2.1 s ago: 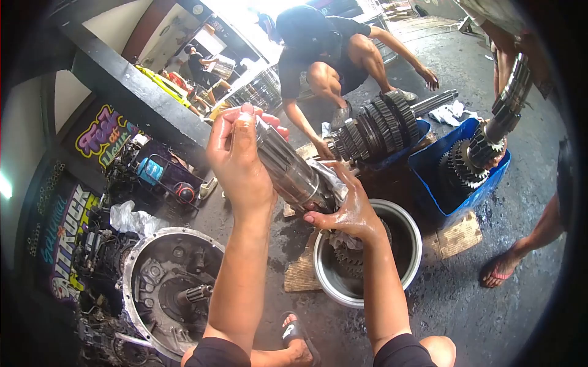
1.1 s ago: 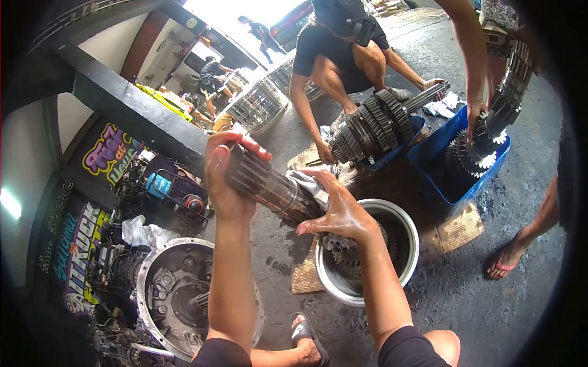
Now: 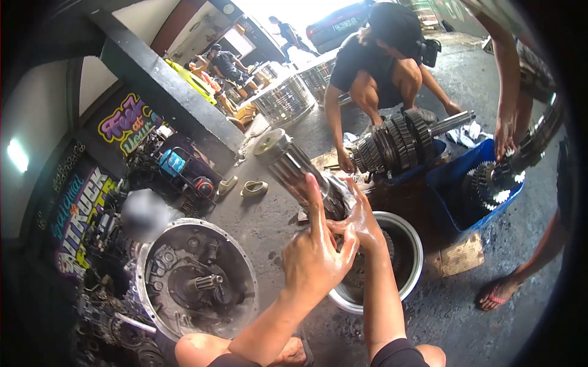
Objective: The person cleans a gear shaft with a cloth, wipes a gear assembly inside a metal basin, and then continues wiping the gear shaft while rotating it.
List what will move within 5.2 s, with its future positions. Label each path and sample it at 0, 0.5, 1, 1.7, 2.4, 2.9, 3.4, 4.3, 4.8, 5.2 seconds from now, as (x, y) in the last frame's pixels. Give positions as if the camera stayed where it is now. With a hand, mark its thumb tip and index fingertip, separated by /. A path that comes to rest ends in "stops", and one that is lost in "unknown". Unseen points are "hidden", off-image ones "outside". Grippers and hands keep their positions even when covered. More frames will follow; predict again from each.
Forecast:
splined steel gear shaft: (326, 202) (326, 206) (331, 198) (304, 202) (292, 205) (296, 209) (302, 204) (329, 210) stops
dirty white-grey cloth: (344, 193) (353, 195) (366, 192) (278, 170) (259, 173) (291, 223) (296, 199) (347, 226) (342, 224) (355, 216)
left hand: (348, 237)/(300, 181) (312, 212)/(291, 191) (326, 198)/(319, 176) (340, 201)/(323, 179) (335, 203)/(308, 178) (330, 209)/(310, 179) (336, 206)/(311, 178) (280, 159)/(309, 142) (308, 152)/(334, 146) (306, 151)/(329, 138)
right hand: (322, 221)/(336, 178) (324, 223)/(339, 178) (355, 176)/(359, 170) (264, 151)/(266, 113) (240, 158)/(251, 162) (259, 155)/(259, 146) (267, 157)/(266, 147) (351, 139)/(336, 139) (356, 137)/(351, 130) (365, 216)/(371, 195)

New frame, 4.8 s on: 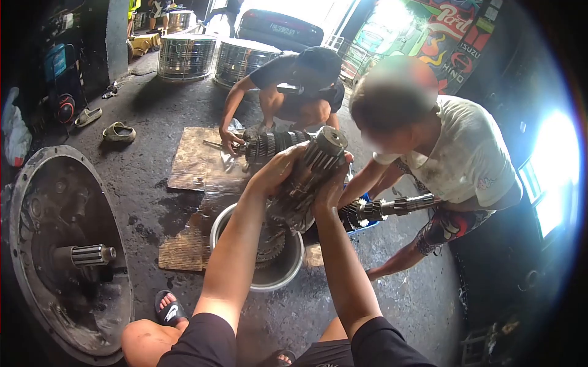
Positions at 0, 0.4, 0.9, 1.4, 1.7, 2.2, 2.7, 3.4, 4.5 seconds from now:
splined steel gear shaft: (296, 195) (293, 195) (286, 197) (285, 202) (277, 200) (282, 192) (292, 195) (296, 203) (294, 185)
dirty white-grey cloth: (299, 209) (309, 205) (292, 153) (293, 152) (323, 148) (322, 152) (254, 185) (259, 206) (289, 209)
left hand: (302, 145)/(315, 149) (297, 141)/(310, 140) (284, 133)/(291, 117) (297, 156)/(300, 143) (333, 163)/(313, 123) (320, 151)/(308, 126) (249, 176)/(253, 175) (247, 202)/(250, 193) (294, 211)/(284, 203)
right hand: (346, 157)/(328, 144) (313, 207)/(316, 193) (333, 139)/(307, 133) (350, 101)/(333, 92) (315, 112)/(294, 95) (304, 101)/(289, 107) (278, 120)/(283, 112) (254, 115)/(257, 116) (276, 115)/(279, 116)

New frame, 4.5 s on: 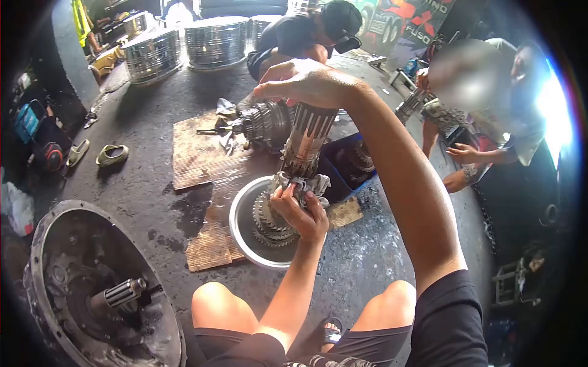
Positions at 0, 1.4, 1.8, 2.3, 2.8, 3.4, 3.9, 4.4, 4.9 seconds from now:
splined steel gear shaft: (300, 163) (300, 158) (297, 163) (290, 169) (281, 164) (291, 161) (302, 174) (292, 180) (295, 190)
dirty white-grey cloth: (301, 187) (288, 177) (287, 184) (285, 199) (286, 192) (285, 195) (264, 208) (240, 214) (264, 213)
left hand: (307, 189)/(294, 183) (286, 182)/(279, 177) (282, 185)/(277, 178) (282, 196)/(276, 191) (285, 185)/(276, 180) (284, 187)/(277, 186) (269, 202)/(262, 202) (225, 204)/(225, 203) (270, 220)/(261, 206)
right hand: (258, 92)/(263, 91) (314, 69)/(299, 88) (320, 69)/(302, 84) (319, 67)/(299, 80) (293, 67)/(277, 82) (298, 65)/(287, 83) (313, 71)/(301, 84) (313, 69)/(298, 78) (300, 86)/(290, 93)

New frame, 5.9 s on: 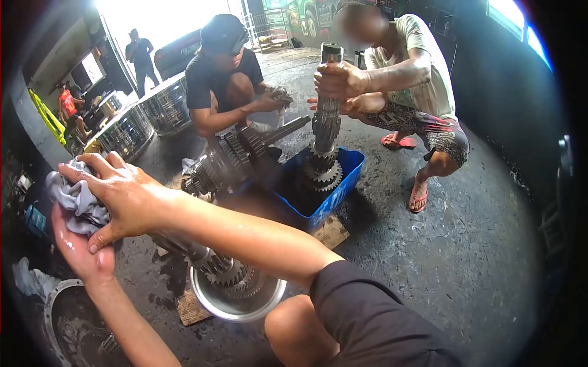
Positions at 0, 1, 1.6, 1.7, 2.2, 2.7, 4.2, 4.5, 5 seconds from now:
splined steel gear shaft: (188, 250) (180, 238) (180, 246) (180, 248) (170, 256) (171, 252) (178, 240) (193, 241) (193, 236)
dirty white-grey cloth: (81, 197) (237, 91) hidden hidden hidden (207, 218) (228, 242) (231, 242) (234, 241)
left hand: (51, 205)/(69, 180) (180, 239)/(155, 216) (175, 255)/(150, 226) (175, 256)/(149, 229) (176, 265)/(146, 237) (167, 245)/(143, 223) (140, 215)/(150, 200) (195, 274)/(192, 266) (234, 271)/(222, 258)
right hand: (102, 253)/(67, 167) (232, 76)/(231, 73) (299, 211)/(298, 204) (297, 215)/(296, 209) (312, 218)/(310, 219) (219, 225)/(204, 205) (221, 243)/(219, 238) (226, 242)/(224, 239) (229, 242)/(226, 239)

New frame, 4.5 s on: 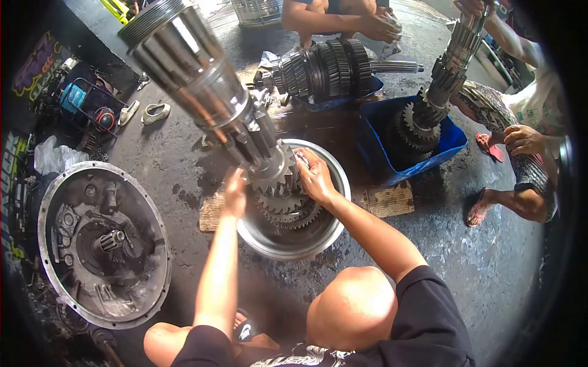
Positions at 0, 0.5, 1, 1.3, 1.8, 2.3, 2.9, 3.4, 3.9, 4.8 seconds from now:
splined steel gear shaft: (250, 142) (255, 137) (252, 146) (255, 144) (264, 132) (264, 133) (262, 135) (262, 135) (261, 134) (249, 135)
dirty white-grey cloth: (301, 161) (305, 161) (297, 161) (312, 157) (281, 152) (281, 156) (280, 158) (276, 158) (281, 159) (293, 143)
left hand: (235, 180)/(236, 170) (290, 199)/(281, 176) (285, 197)/(287, 191) (286, 198)/(283, 183) (289, 198)/(269, 159) (289, 200)/(269, 162) (290, 198)/(269, 160) (290, 199)/(271, 165) (289, 200)/(270, 164) (286, 202)/(279, 179)
right hand: (296, 159)/(293, 154) (299, 161)/(296, 155) (299, 165)/(295, 157) (319, 147)/(317, 154) (257, 169)/(279, 120) (251, 177)/(270, 124) (262, 172)/(271, 127) (259, 167)/(271, 122) (264, 175)/(273, 128) (296, 141)/(288, 144)

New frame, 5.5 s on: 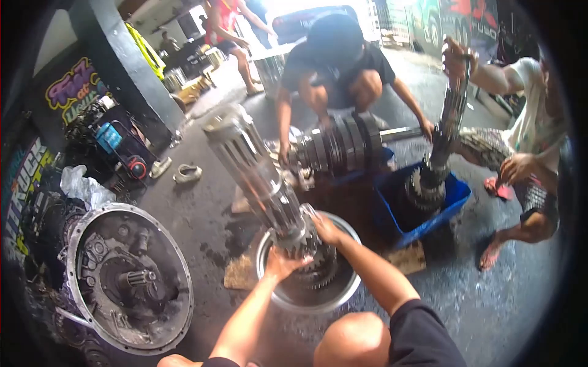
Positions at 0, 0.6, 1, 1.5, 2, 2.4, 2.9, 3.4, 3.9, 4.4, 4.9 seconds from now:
splined steel gear shaft: (283, 216) (284, 216) (266, 213) (259, 213) (274, 208) (306, 201) (313, 188) (298, 195) (292, 209) (283, 212) (289, 216)
dirty white-grey cloth: (309, 216) (309, 217) (335, 234) (332, 235) (337, 243) (341, 263) (325, 282) (331, 276) (337, 270) (337, 270) (342, 263)
left hand: (312, 261)/(299, 238) (312, 259)/(303, 243) (307, 261)/(301, 243) (306, 262)/(302, 246) (309, 261)/(303, 243) (310, 254)/(294, 229) (316, 248)/(296, 227) (316, 249)/(294, 229) (248, 222)/(246, 193) (263, 151)/(267, 137) (256, 160)/(256, 137)
right hand: (307, 215)/(302, 212) (304, 214)/(304, 213) (335, 230)/(336, 226) (335, 241)/(330, 229) (341, 232)/(343, 231) (341, 271)/(343, 257) (328, 284)/(326, 270) (302, 152)/(282, 156) (306, 170)/(296, 166) (348, 291)/(343, 277) (346, 266)/(349, 252)

